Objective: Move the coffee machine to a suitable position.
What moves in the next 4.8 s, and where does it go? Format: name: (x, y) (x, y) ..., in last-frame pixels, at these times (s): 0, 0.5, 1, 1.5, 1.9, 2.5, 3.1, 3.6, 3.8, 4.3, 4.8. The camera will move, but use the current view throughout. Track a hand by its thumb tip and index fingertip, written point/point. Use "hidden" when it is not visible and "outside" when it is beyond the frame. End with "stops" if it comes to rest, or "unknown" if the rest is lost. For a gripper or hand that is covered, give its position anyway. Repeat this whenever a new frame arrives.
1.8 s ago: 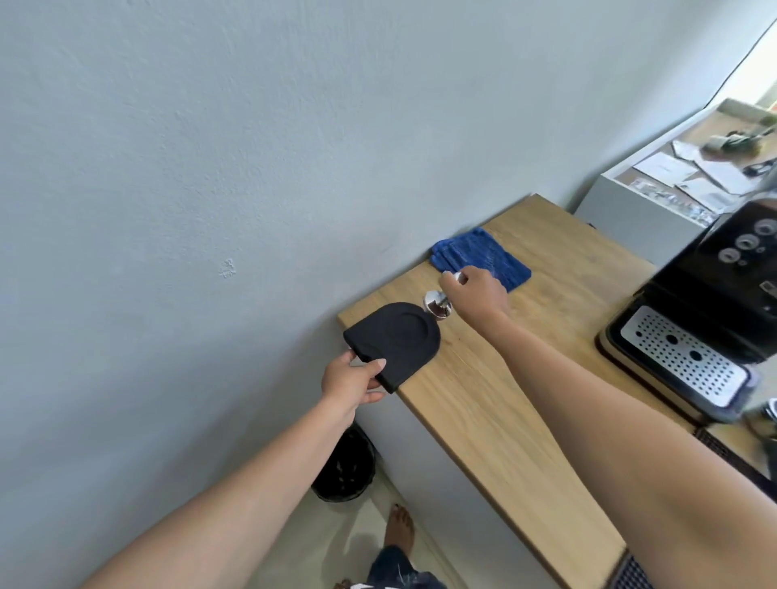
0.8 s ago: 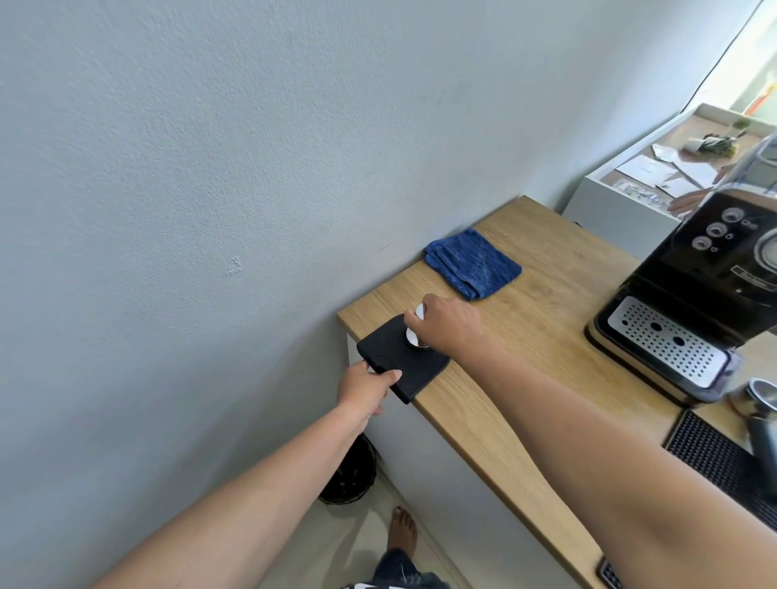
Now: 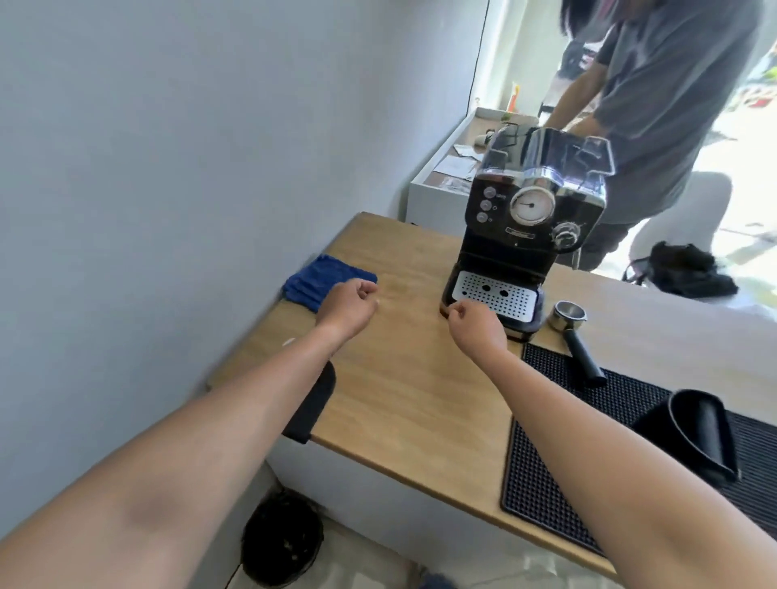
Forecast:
portafilter with black handle: (575, 340) (575, 340) (575, 340) (575, 340) (575, 340) (576, 332) (533, 293) (497, 270) stops
left hand: (377, 298)/(376, 287) (475, 320)/(447, 284) (466, 319)/(460, 297) (474, 297)/(466, 281) (475, 296)/(464, 283) (475, 296)/(465, 285) (477, 295)/(465, 285) (472, 296)/(461, 285) (471, 296)/(460, 284) (462, 297)/(448, 274) (522, 364)/(522, 354)
right hand: (455, 310)/(449, 312) (517, 326)/(570, 304) (519, 328)/(544, 310) (524, 311)/(543, 294) (517, 313)/(539, 298) (573, 344)/(593, 344) (541, 307)/(545, 291) (506, 281)/(509, 268) (507, 281)/(510, 268) (534, 305)/(532, 295) (576, 394)/(564, 386)

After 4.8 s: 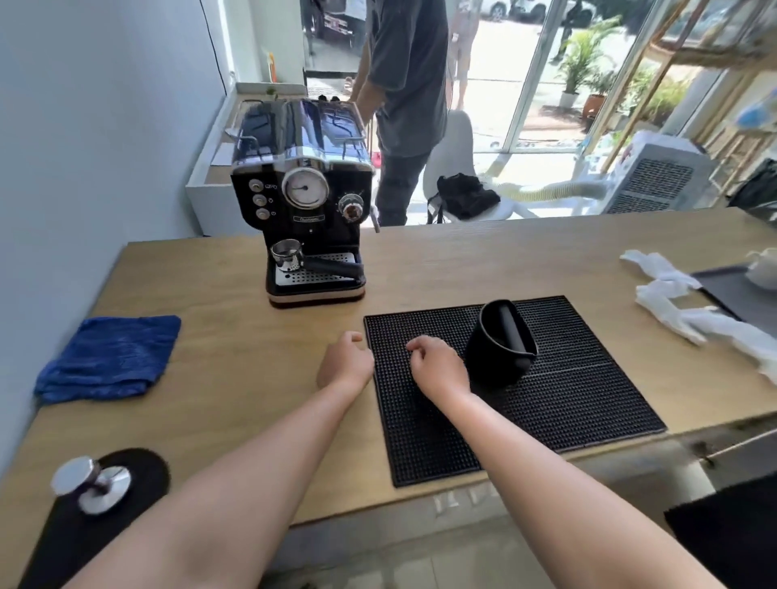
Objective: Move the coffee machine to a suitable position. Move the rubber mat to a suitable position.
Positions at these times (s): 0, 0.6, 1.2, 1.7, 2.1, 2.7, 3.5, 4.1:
black studded rubber mat: (504, 386) (504, 386) (495, 379) (467, 396) (394, 407) (366, 412) (343, 415) (341, 414)
black knock box: (500, 344) (500, 344) (500, 344) (467, 353) (392, 365) (362, 368) (335, 373) (334, 372)
left hand: (364, 346)/(362, 335) (409, 395)/(377, 378) (403, 387)/(380, 388) (363, 396)/(347, 395) (272, 418)/(266, 426) (238, 435)/(223, 452) (206, 443)/(194, 453) (205, 444)/(187, 444)
right hand: (416, 351)/(406, 347) (554, 391)/(556, 376) (602, 380)/(633, 379) (599, 381)/(597, 377) (529, 394)/(528, 393) (501, 393)/(503, 395) (478, 403)/(481, 402) (477, 401)/(481, 403)

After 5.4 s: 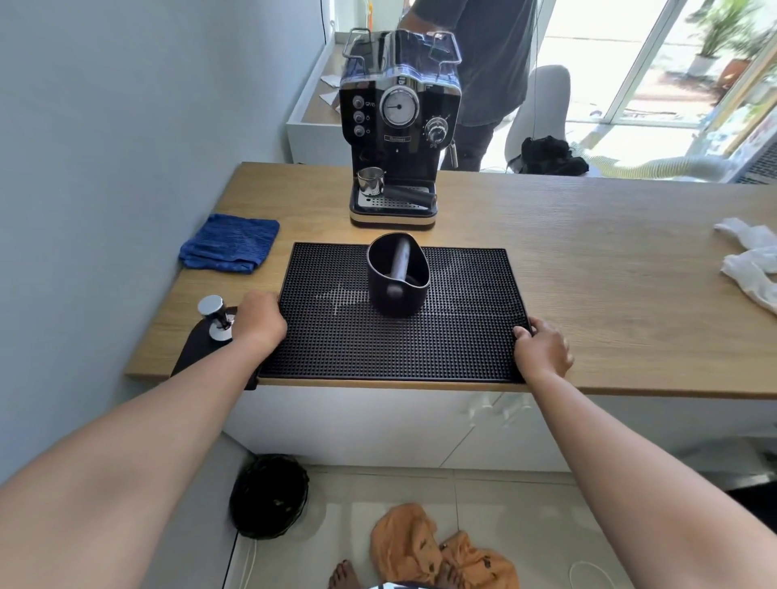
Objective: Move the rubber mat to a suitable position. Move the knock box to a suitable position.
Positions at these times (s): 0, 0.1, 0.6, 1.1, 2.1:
black knock box: (398, 274) (398, 274) (398, 274) (400, 273) (482, 238)
left hand: (273, 313)/(280, 306) (279, 315)/(285, 296) (315, 306)/(315, 284) (403, 290)/(375, 289) (455, 225)/(458, 217)
right hand: (521, 327)/(528, 319) (523, 328)/(533, 318) (521, 327)/(532, 318) (416, 234)/(421, 231) (517, 217)/(512, 217)

